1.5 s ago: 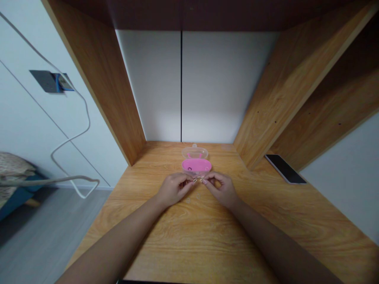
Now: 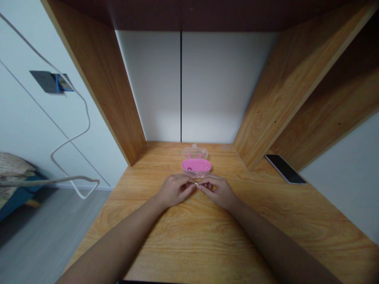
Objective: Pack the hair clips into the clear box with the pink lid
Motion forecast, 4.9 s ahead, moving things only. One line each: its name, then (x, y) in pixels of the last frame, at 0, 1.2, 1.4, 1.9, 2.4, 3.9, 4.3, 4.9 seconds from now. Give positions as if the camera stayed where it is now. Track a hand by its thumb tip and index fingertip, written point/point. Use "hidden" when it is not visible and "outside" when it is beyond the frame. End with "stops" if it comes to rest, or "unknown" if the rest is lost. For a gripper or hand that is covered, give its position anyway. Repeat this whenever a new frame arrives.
small pale hair clip: (197, 185) (197, 183) (201, 175) (205, 168) (201, 169) stops
right hand: (199, 187)/(197, 187) (200, 185)/(199, 185) (204, 178)/(202, 178) (207, 170)/(206, 170) (206, 172)/(202, 171) (204, 176)/(204, 170) (203, 177)/(203, 170) (201, 179)/(199, 168)

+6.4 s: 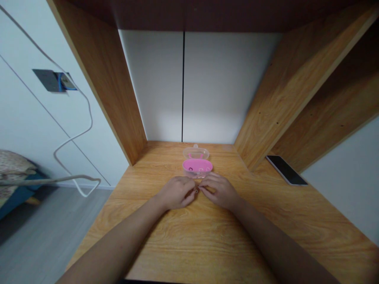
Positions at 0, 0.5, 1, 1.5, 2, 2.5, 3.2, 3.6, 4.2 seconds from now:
small silvery ring-shaped clip: (197, 188) (200, 179) (200, 179) (201, 179) (200, 178) (198, 181) (198, 182) (196, 178) (192, 173)
left hand: (194, 193)/(194, 193) (194, 184)/(196, 182) (195, 185)/(199, 182) (195, 184)/(196, 182) (192, 178)/(192, 176) (196, 184)/(196, 182) (197, 185)/(197, 184) (194, 183)/(196, 181) (189, 176)/(191, 175)
right hand: (201, 188)/(198, 190) (205, 183)/(201, 183) (206, 183)/(202, 181) (205, 183)/(202, 177) (205, 183)/(202, 177) (202, 185)/(199, 179) (202, 185)/(196, 181) (204, 181)/(200, 174) (204, 176)/(214, 157)

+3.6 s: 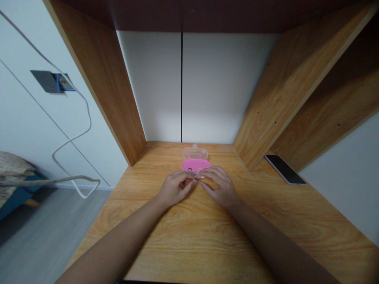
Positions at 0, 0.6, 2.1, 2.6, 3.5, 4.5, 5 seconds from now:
clear box with pink lid: (197, 166) (197, 168) (191, 176) stops
small silvery ring-shaped clip: (195, 178) (191, 174) (187, 172) (189, 173) (188, 173) (188, 174) (190, 177)
left hand: (193, 183)/(195, 181) (188, 176)/(190, 175) (183, 176)/(189, 172) (186, 177)/(190, 171) (186, 177)/(189, 172) (186, 177)/(189, 172) (190, 180)/(191, 176)
right hand: (202, 181)/(199, 174) (203, 176)/(213, 157) (197, 186)/(201, 163) stops

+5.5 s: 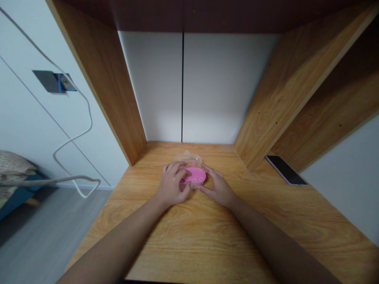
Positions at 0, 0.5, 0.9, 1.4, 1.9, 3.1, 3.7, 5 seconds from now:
small silvery ring-shaped clip: hidden hidden hidden (190, 181) (190, 181) (187, 172) (188, 172) hidden
left hand: (190, 183)/(190, 176) (191, 185)/(188, 180) (191, 185)/(188, 180) (190, 184)/(188, 183) (191, 185)/(188, 185) (184, 174)/(188, 173) (194, 182)/(177, 156) (195, 182)/(187, 161)
right hand: (197, 187)/(201, 165) (197, 187)/(201, 165) (197, 187)/(202, 165) (198, 187)/(202, 164) (198, 187)/(202, 164) (198, 187)/(201, 165) (199, 184)/(204, 162) (200, 182)/(210, 158)

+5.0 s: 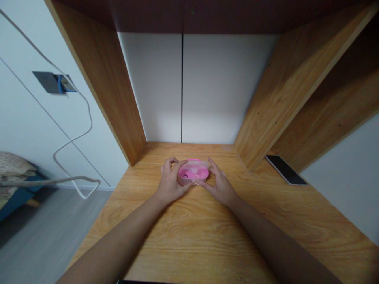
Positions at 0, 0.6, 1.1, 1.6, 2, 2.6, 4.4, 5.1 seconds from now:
left hand: (195, 183)/(187, 162) (195, 183)/(188, 170) (190, 180)/(188, 175) (196, 186)/(192, 174) (195, 184)/(192, 166) (194, 182)/(192, 167) unknown
right hand: (200, 183)/(209, 158) (201, 182)/(201, 164) (201, 182)/(200, 166) (201, 182)/(200, 166) (201, 182)/(200, 166) (196, 185)/(200, 166) (202, 186)/(199, 170) (201, 183)/(193, 176)

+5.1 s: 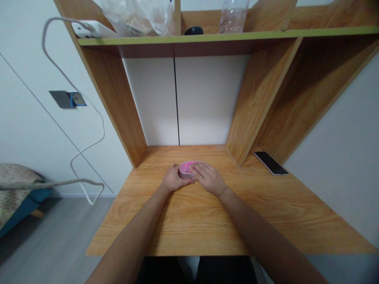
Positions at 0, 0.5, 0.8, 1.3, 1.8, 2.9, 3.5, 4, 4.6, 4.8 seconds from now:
left hand: (194, 181)/(189, 169) (192, 180)/(189, 170) (190, 179)/(191, 171) (193, 181)/(191, 169) (193, 184)/(189, 170) (193, 182)/(188, 168) (194, 178)/(187, 168) (194, 179)/(187, 168) (193, 179)/(185, 161) (193, 179)/(185, 159)
right hand: (196, 177)/(189, 171) (194, 179)/(186, 173) (189, 176)/(183, 168) (193, 178)/(186, 171) (203, 168)/(200, 164) (198, 174)/(199, 160) (197, 174)/(199, 160) (197, 174)/(208, 153) (197, 175)/(196, 164) (194, 179)/(195, 168)

